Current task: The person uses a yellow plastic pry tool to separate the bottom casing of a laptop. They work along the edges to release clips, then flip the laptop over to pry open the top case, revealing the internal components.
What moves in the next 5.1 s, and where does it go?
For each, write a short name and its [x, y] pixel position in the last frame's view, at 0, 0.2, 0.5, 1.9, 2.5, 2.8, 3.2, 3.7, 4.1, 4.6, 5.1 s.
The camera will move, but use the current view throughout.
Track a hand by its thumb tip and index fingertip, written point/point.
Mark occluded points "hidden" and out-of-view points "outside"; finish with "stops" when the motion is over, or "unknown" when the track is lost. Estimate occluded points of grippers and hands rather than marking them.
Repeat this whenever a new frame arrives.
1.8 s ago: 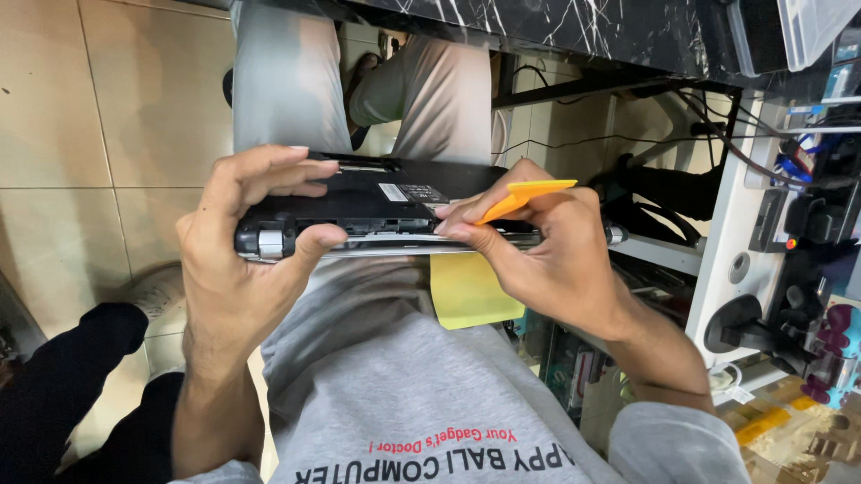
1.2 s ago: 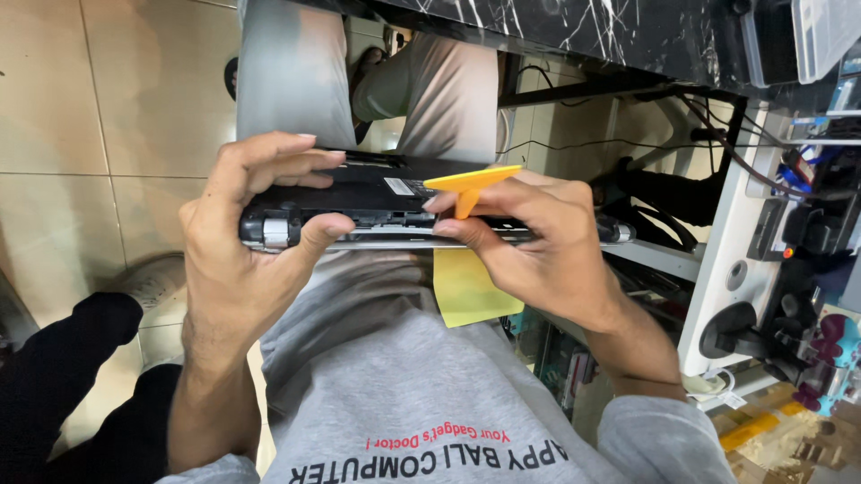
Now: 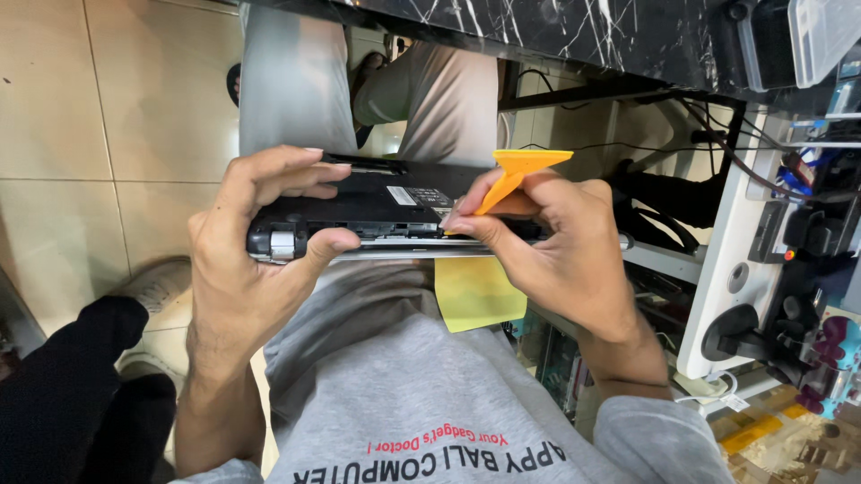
silver and black laptop: [424, 210] [423, 211] [423, 211] [418, 209] [426, 214] [426, 219] [424, 220] [421, 215] [430, 211] [436, 215] [448, 211]
yellow plastic pry tool: [506, 184] [498, 188] [489, 188] [506, 181] [507, 209] [499, 221] [473, 222] [494, 201] [684, 172] [607, 204] [652, 148]
left hand: [361, 244]/[308, 164] [358, 247]/[308, 167] [359, 245]/[308, 168] [371, 256]/[322, 180] [364, 261]/[335, 201] [364, 271]/[335, 210] [362, 271]/[330, 199] [363, 264]/[330, 194] [346, 256]/[324, 189] [234, 203]/[332, 188] [228, 153]/[314, 160]
right hand: [455, 225]/[473, 223] [451, 230]/[464, 232] [445, 232]/[455, 238] [459, 225]/[479, 220] [460, 243]/[471, 250] [459, 254]/[466, 261] [445, 268]/[449, 272] [442, 247]/[453, 242] [658, 207]/[645, 209] [583, 202]/[561, 219] [591, 208]/[587, 204]

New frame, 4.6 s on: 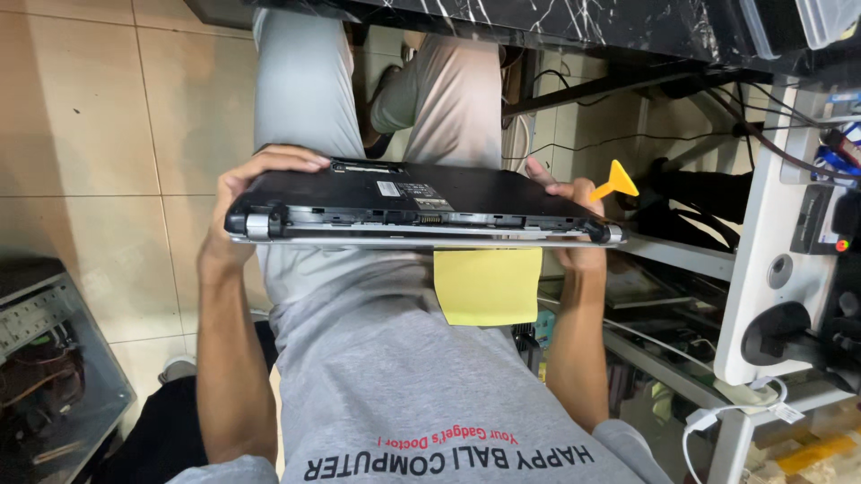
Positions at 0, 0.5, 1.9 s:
silver and black laptop: [424, 202] [438, 199] outside
yellow plastic pry tool: [605, 188] [651, 129] outside
left hand: [220, 185]/[321, 177] [217, 141]/[303, 151] outside
right hand: [580, 188]/[559, 207] [592, 195]/[590, 193] outside

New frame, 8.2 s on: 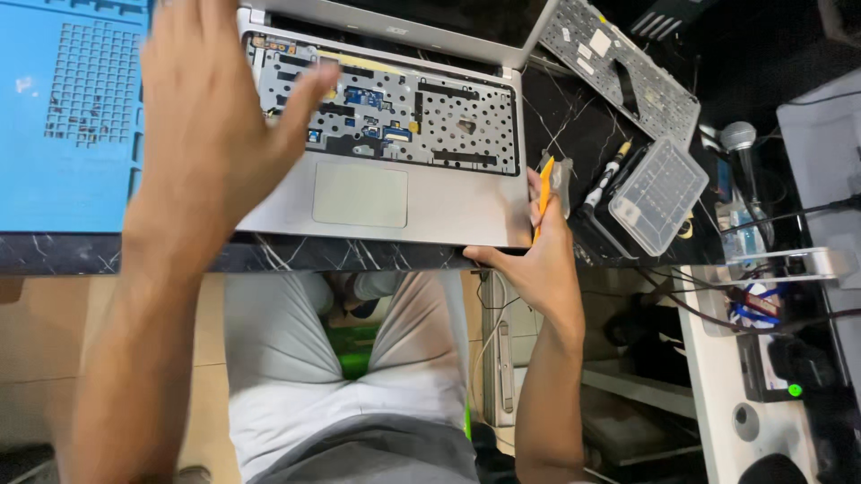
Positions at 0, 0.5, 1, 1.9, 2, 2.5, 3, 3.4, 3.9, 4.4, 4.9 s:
silver and black laptop: [377, 128] [372, 125] [372, 112] [367, 109] [366, 109] [366, 112] [364, 109] [365, 106] [370, 106] [370, 104] [375, 100]
yellow plastic pry tool: [545, 192] [546, 176] [576, 172] [590, 164] [590, 165] [586, 169] [581, 160] [601, 152] [593, 159] [603, 153] [611, 145]
right hand: [469, 255]/[530, 178] [475, 245]/[533, 172] [487, 228]/[544, 166] [506, 207]/[558, 198] [508, 206]/[558, 195] [491, 213]/[555, 197] [495, 209]/[560, 199] [514, 192]/[578, 194] [504, 201]/[568, 196] [512, 196]/[578, 193] [521, 173]/[576, 178]

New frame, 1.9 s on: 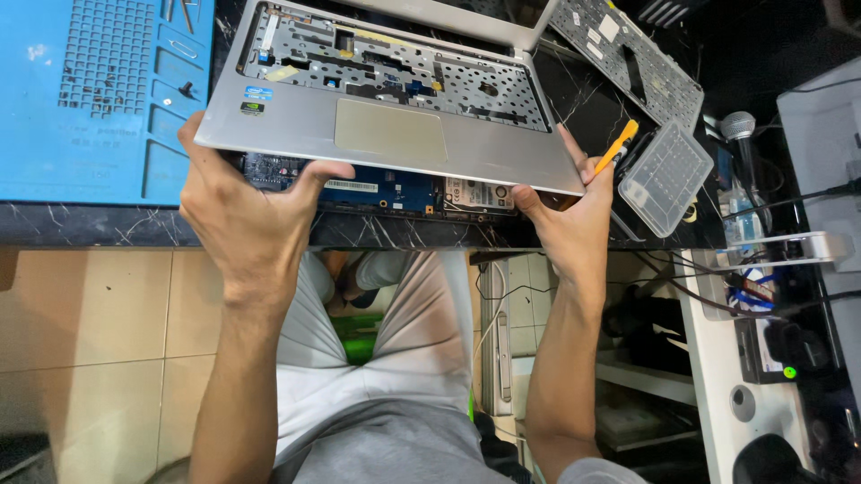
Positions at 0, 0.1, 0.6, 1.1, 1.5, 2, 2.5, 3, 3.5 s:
yellow plastic pry tool: [611, 151] [611, 151] [605, 156] [601, 147] [620, 139] [612, 146] [623, 140] [630, 132] [617, 153]
left hand: [354, 170]/[212, 125] [356, 167]/[212, 123] [349, 181]/[224, 130] [354, 171]/[227, 121] [363, 144]/[230, 103] [361, 168]/[239, 120] [365, 158]/[223, 129] [371, 132]/[226, 123] [365, 178]/[239, 133]
right hand: [528, 192]/[575, 185] [530, 191]/[575, 183] [510, 199]/[572, 185] [515, 194]/[577, 187] [534, 178]/[594, 182] [522, 187]/[584, 184] [532, 182]/[594, 180] [542, 159]/[592, 166] [523, 186]/[586, 177]

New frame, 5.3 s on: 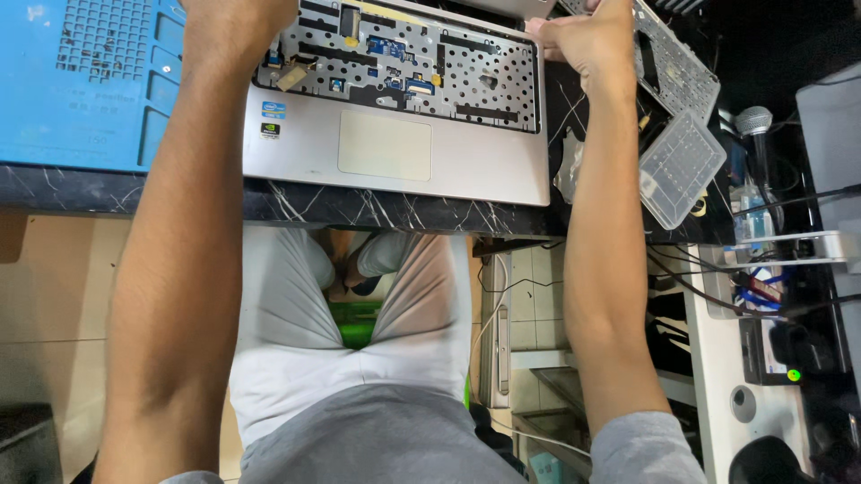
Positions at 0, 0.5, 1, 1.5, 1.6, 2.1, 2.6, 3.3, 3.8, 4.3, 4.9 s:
yellow plastic pry tool: hidden hidden [598, 26] [573, 161] [576, 163] [608, 166] [623, 166] [628, 136] [620, 169] [612, 151] [622, 134]
left hand: [264, 1]/outside outside outside/[228, 18] [300, 205]/[241, 121] [292, 198]/[237, 120] [273, 160]/[202, 92] [277, 134]/[187, 72] [286, 88]/[194, 64] [285, 132]/[211, 83] [291, 109]/[227, 80] [290, 74]/[216, 80]
right hand: [531, 33]/[574, 7] [537, 30]/[571, 10] [537, 40]/[579, 17] [497, 214]/[553, 205] [496, 213]/[560, 207] [524, 187]/[588, 195] [537, 166]/[586, 189] [555, 142]/[589, 170] [529, 168]/[594, 188] [545, 156]/[578, 152] [561, 127]/[586, 157]

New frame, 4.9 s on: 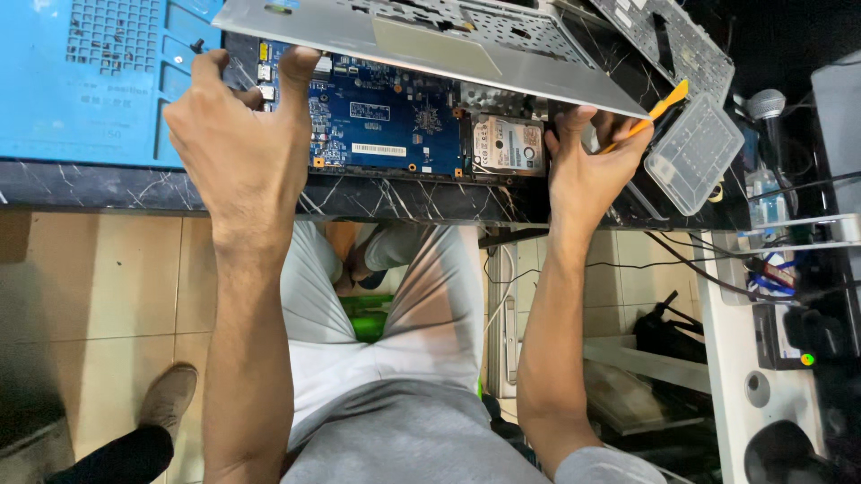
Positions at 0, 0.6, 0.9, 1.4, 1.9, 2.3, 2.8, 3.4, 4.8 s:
silver and black laptop: [424, 51] [428, 46] [425, 48] [419, 47] [416, 59] [415, 58] [414, 51] [409, 49] [419, 25]
yellow plastic pry tool: [651, 116] [641, 147] [629, 148] [552, 31] outside outside outside outside outside
left hand: [314, 57]/[231, 66] [317, 145]/[231, 75] [319, 179]/[247, 87] [384, 59]/outside [372, 4]/outside outside outside outside outside
right hand: [587, 109]/[610, 141] [544, 156]/[614, 166] [525, 182]/[600, 176] [489, 94]/[527, 75] [430, 0]/outside outside outside outside outside

